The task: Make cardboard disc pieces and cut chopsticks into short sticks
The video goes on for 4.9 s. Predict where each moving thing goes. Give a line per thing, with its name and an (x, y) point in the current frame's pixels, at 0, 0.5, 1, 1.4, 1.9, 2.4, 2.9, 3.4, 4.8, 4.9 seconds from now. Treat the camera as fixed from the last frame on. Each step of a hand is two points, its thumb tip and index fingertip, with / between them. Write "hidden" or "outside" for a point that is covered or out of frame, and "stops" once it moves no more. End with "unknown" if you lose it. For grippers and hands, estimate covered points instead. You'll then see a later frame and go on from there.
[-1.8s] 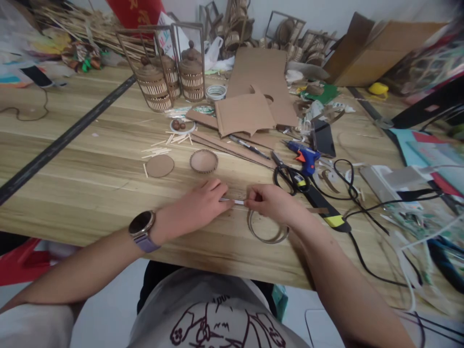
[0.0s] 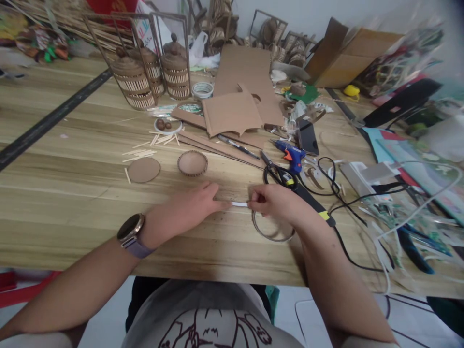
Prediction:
thin corrugated cardboard strip: (238, 205) (236, 206) (237, 208) (241, 207) (243, 208) (242, 208) (235, 203) (193, 193) (163, 206) (163, 208)
thin roll of double-sided tape: (273, 221) (263, 223) (270, 219) (281, 221) (283, 223) (283, 222) (274, 222) (259, 217) (246, 201) (248, 201)
left hand: (210, 202)/(229, 204) (224, 209)/(231, 206) (225, 205)/(229, 212) (222, 203)/(238, 207) (221, 204)/(238, 209) (225, 206)/(235, 209) (224, 208)/(234, 205) (226, 210)/(235, 203) (215, 196)/(219, 197) (214, 195)/(219, 196)
right hand: (252, 205)/(256, 207) (243, 205)/(249, 209) (248, 201)/(259, 212) (256, 208)/(265, 213) (260, 210)/(268, 215) (264, 209)/(271, 217) (254, 208)/(261, 216) (244, 200)/(246, 211) (238, 198)/(235, 200) (241, 198)/(239, 200)

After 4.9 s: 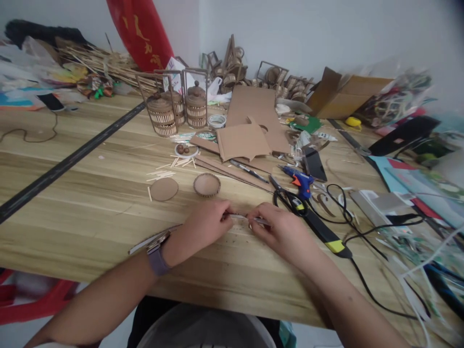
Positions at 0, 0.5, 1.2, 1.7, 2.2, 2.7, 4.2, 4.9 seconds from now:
thin corrugated cardboard strip: (180, 226) (231, 206) (233, 195) (235, 189) (237, 189) (237, 173) (200, 270) (197, 270)
thin roll of double-sided tape: (260, 224) (276, 222) (290, 216) (294, 213) (296, 213) (293, 217) (269, 223) (276, 226)
left hand: (227, 217)/(232, 218) (218, 207)/(225, 208) (209, 196)/(213, 196) (200, 186)/(205, 186) (195, 184)/(206, 180) (196, 178)/(211, 162) (252, 218)/(253, 229) (253, 225)/(253, 235)
right hand: (253, 221)/(251, 223) (269, 215)/(265, 218) (283, 204)/(281, 208) (290, 201)/(287, 203) (292, 199)/(289, 203) (284, 198)/(283, 202) (269, 219)/(253, 216) (270, 223)/(259, 203)

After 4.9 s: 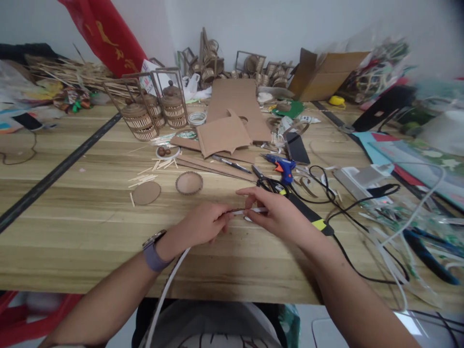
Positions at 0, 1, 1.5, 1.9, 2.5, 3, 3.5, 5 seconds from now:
thin corrugated cardboard strip: (178, 266) (177, 273) (180, 273) (181, 272) (168, 252) (184, 254) (178, 263) (188, 248)
thin roll of double-sided tape: (254, 214) (253, 215) (253, 215) (253, 214) (264, 204) (229, 226) stops
black scissors: (268, 183) (268, 183) (268, 183) (268, 183) (268, 183) (268, 183) (268, 183) (248, 222)
left hand: (232, 216)/(235, 226) (231, 217)/(229, 224) (232, 215)/(231, 223) (231, 214)/(232, 223) (204, 183)/(208, 190) (222, 191)/(229, 199) (235, 206)/(228, 224) (223, 196)/(221, 214)
right hand: (249, 212)/(236, 194) (246, 213)/(234, 199) (246, 214)/(234, 201) (245, 213)/(234, 201) (251, 200)/(244, 193) (225, 217)/(224, 219) (234, 213)/(228, 213) (243, 228)/(233, 225)

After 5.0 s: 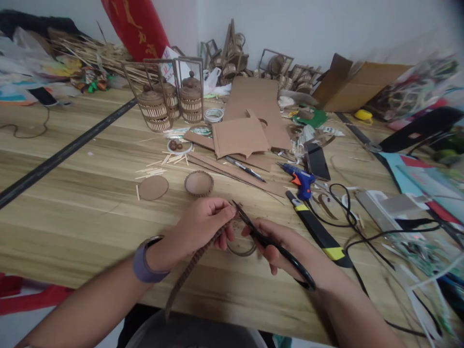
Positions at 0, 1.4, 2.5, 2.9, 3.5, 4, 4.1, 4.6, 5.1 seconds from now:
thin corrugated cardboard strip: (194, 261) (189, 273) (192, 280) (192, 278) (192, 272) (191, 272) (191, 272) (197, 278) (194, 284)
black scissors: (262, 239) (274, 199) (275, 200) (283, 203) (262, 239) (261, 238) (261, 239) (275, 201) (276, 204)
left hand: (239, 206)/(234, 226) (238, 208)/(222, 223) (239, 204)/(236, 219) (234, 201)/(234, 215) (242, 207)/(238, 224) (242, 210)/(236, 225) (242, 209)/(236, 225) (233, 193)/(234, 215) (245, 204)/(238, 237)
right hand: (262, 250)/(244, 240) (262, 207)/(259, 203) (280, 209)/(283, 199) (270, 210)/(268, 192) (261, 245)/(241, 235) (259, 241)/(241, 240) (255, 241)/(240, 242) (270, 207)/(272, 197) (246, 224)/(244, 220)

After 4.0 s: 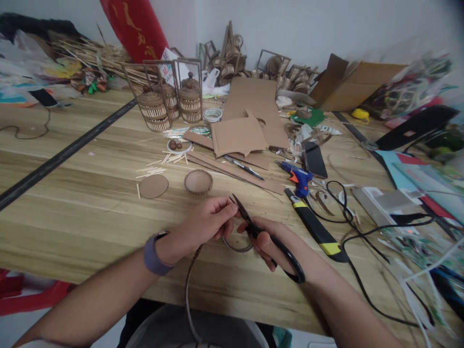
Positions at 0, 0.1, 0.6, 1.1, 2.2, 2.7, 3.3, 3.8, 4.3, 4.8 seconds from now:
thin corrugated cardboard strip: (191, 266) (191, 265) (197, 271) (194, 277) (265, 212) (301, 217) (307, 231) (309, 237) (303, 243) (246, 217)
black scissors: (257, 231) (258, 232) (273, 198) stops
left hand: (240, 206)/(234, 221) (241, 205)/(234, 221) (231, 190)/(232, 211) (243, 200)/(237, 233) (247, 215)/(241, 235) (239, 213)/(232, 220) (240, 211)/(241, 216) (238, 220)/(235, 221) stops
right hand: (256, 233)/(239, 235) (252, 234)/(239, 237) (268, 204)/(270, 194) (245, 219)/(242, 216) (272, 201)/(268, 189) (252, 209)/(257, 218) (244, 216)/(240, 208) (243, 218)/(240, 210) (245, 218)/(240, 211) (245, 219)/(240, 206)

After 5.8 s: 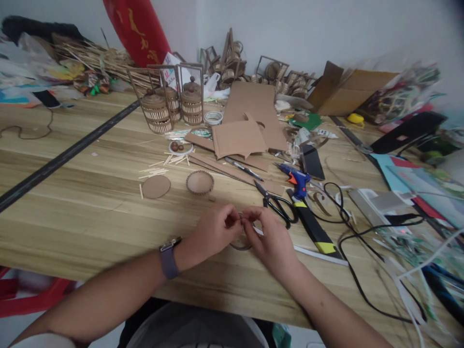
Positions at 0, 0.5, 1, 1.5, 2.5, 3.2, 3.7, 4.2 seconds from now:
thin corrugated cardboard strip: (299, 248) (298, 244) (294, 235) (299, 243) (252, 212) (234, 198) (237, 191) (239, 194)
white tape backing paper: hidden hidden hidden hidden (262, 208) (251, 206) (279, 200) (293, 205)
left hand: (242, 222)/(237, 226) (241, 221)/(237, 225) (242, 223)/(241, 227) (249, 223)/(249, 218) (230, 188)/(225, 194) (198, 165)/(197, 171) (190, 162)/(190, 170) (189, 162)/(189, 168)
right hand: (248, 219)/(243, 217) (247, 219)/(246, 217) (247, 220)/(251, 217) (250, 216)/(255, 210) (276, 198)/(285, 195) (254, 209)/(259, 216) (286, 189)/(289, 197) (303, 181)/(307, 190)

